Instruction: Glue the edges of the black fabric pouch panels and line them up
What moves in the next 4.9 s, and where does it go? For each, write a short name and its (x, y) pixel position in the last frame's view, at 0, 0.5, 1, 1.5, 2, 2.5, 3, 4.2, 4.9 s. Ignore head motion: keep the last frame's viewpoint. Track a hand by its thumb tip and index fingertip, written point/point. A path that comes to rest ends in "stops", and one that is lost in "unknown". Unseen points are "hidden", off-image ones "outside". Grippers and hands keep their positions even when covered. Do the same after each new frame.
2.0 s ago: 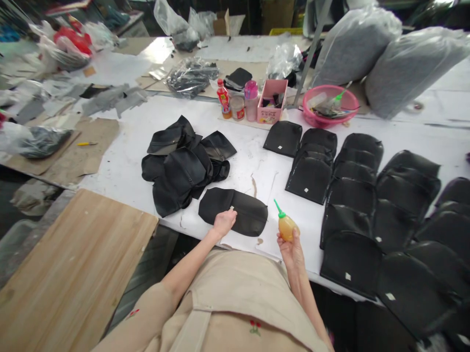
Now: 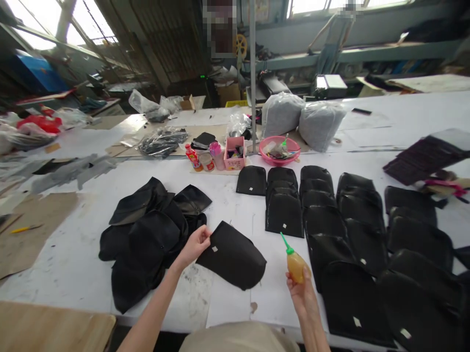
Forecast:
glue squeeze bottle with green nozzle: (295, 265) (288, 266) (289, 255) (292, 256) (295, 259) (293, 258) (291, 258) (300, 278) (299, 275)
black fabric pouch panel: (232, 256) (229, 259) (229, 259) (229, 259) (229, 259) (229, 259) (229, 259) (247, 261) (256, 271)
black fabric pouch panel: (251, 180) (251, 180) (252, 180) (246, 176) (266, 171) (261, 177) stops
left hand: (214, 239)/(210, 240) (245, 198)/(243, 199) (249, 189)/(247, 189) (239, 177)/(238, 173) (254, 168)/(255, 165) (250, 175)/(250, 174) (245, 178)/(244, 176) (247, 241)/(246, 242) (266, 265)/(266, 251)
right hand: (302, 267)/(299, 264) (292, 267)/(289, 266) (293, 255)/(291, 255) (296, 254)/(293, 255) (299, 257)/(295, 259) unknown

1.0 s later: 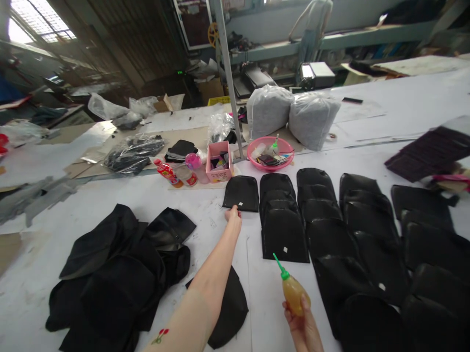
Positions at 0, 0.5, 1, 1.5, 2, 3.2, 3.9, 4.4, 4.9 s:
glue squeeze bottle with green nozzle: (294, 292) (299, 294) (302, 296) (299, 295) (297, 293) (313, 337) (311, 329) (302, 313) (299, 311)
black fabric pouch panel: (226, 308) (226, 308) (226, 308) (226, 308) (226, 308) (242, 316) (255, 318) stops
black fabric pouch panel: (242, 194) (232, 195) (256, 184) (252, 189) (251, 190) (248, 192) stops
left hand: (239, 206)/(236, 206) (224, 197)/(222, 191) (242, 183)/(243, 178) (238, 187)/(238, 186) (233, 191)/(232, 188) (239, 288)/(239, 288) (268, 307)/(266, 287) stops

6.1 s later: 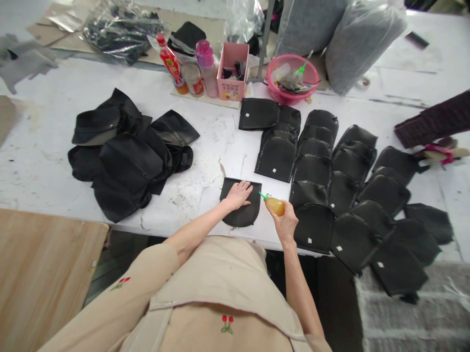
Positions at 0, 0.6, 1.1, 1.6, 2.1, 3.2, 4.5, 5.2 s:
glue squeeze bottle with green nozzle: (275, 205) (275, 202) (275, 205) (275, 209) (274, 222) (273, 234) (276, 240) (281, 238)
left hand: (250, 202)/(253, 188) (250, 202)/(252, 188) (249, 202)/(252, 188) (249, 202)/(252, 188) (249, 202)/(252, 188) (248, 218)/(251, 213) (248, 218)/(251, 212) (250, 211)/(251, 206)
right hand: (271, 206)/(279, 200) (272, 202)/(279, 197) (272, 205)/(279, 201) (272, 209)/(278, 205) (271, 222)/(278, 217) (269, 234)/(278, 229) (273, 243)/(280, 237) (278, 242)/(287, 236)

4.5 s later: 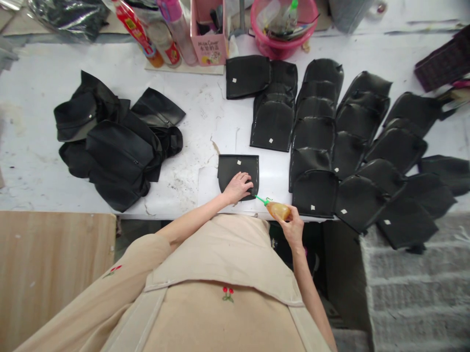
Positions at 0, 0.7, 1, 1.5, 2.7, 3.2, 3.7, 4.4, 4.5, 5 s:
glue squeeze bottle with green nozzle: (278, 210) (283, 208) (275, 205) (273, 206) (270, 207) (264, 209) (257, 210) (252, 207) (252, 208) (258, 208)
left hand: (249, 193)/(252, 187) (250, 187)/(251, 181) (251, 185)/(251, 179) (251, 184)/(252, 178) (243, 188)/(248, 175) (240, 192)/(244, 177) stops
right hand: (275, 213)/(283, 207) (279, 211)/(289, 205) (271, 207)/(281, 201) (269, 208)/(279, 201) (266, 209)/(276, 203) (259, 213)/(270, 205) (253, 214)/(262, 205) (249, 212)/(257, 202) (249, 213)/(256, 202) (254, 213)/(263, 203)

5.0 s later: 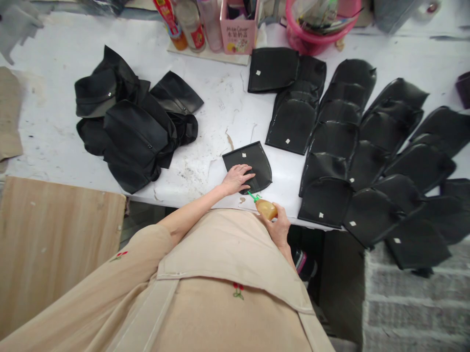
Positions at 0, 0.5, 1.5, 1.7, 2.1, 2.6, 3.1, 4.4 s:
glue squeeze bottle with green nozzle: (266, 208) (285, 212) (278, 208) (274, 209) (269, 208) (266, 209) (254, 207) (261, 203)
left hand: (249, 187)/(254, 176) (261, 181)/(258, 170) (259, 183)/(258, 171) (258, 182)/(257, 171) (258, 183)/(258, 171) (239, 171)/(238, 161) (229, 170)/(227, 171) (228, 170)/(225, 171)
right hand: (262, 213)/(271, 204) (281, 214)/(292, 211) (274, 211)/(286, 205) (269, 212)/(281, 205) (265, 211)/(276, 205) (260, 211)/(273, 207) (249, 208)/(261, 204) (266, 203)/(263, 197)

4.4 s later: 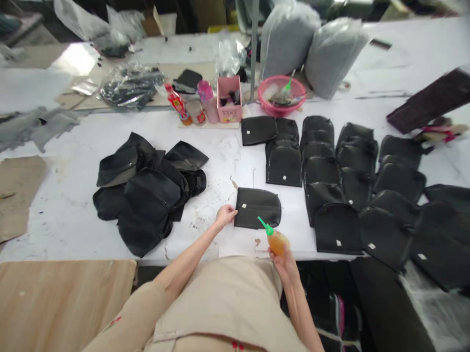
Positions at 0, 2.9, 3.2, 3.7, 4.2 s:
glue squeeze bottle with green nozzle: (277, 242) (302, 234) (300, 233) (296, 232) (296, 229)
black fabric pouch panel: (258, 208) (249, 132) stops
black fabric pouch panel: (187, 156) (194, 147) (230, 214) (238, 218) (241, 226)
left hand: (237, 212)/(234, 214) (177, 149)/(178, 142) (222, 195)/(226, 193) (246, 239)/(244, 225) (238, 230)/(240, 229)
right hand: (282, 240)/(277, 234) (308, 236)/(300, 231) (306, 235)/(299, 231) (300, 233)/(296, 230) (300, 233)/(295, 228)

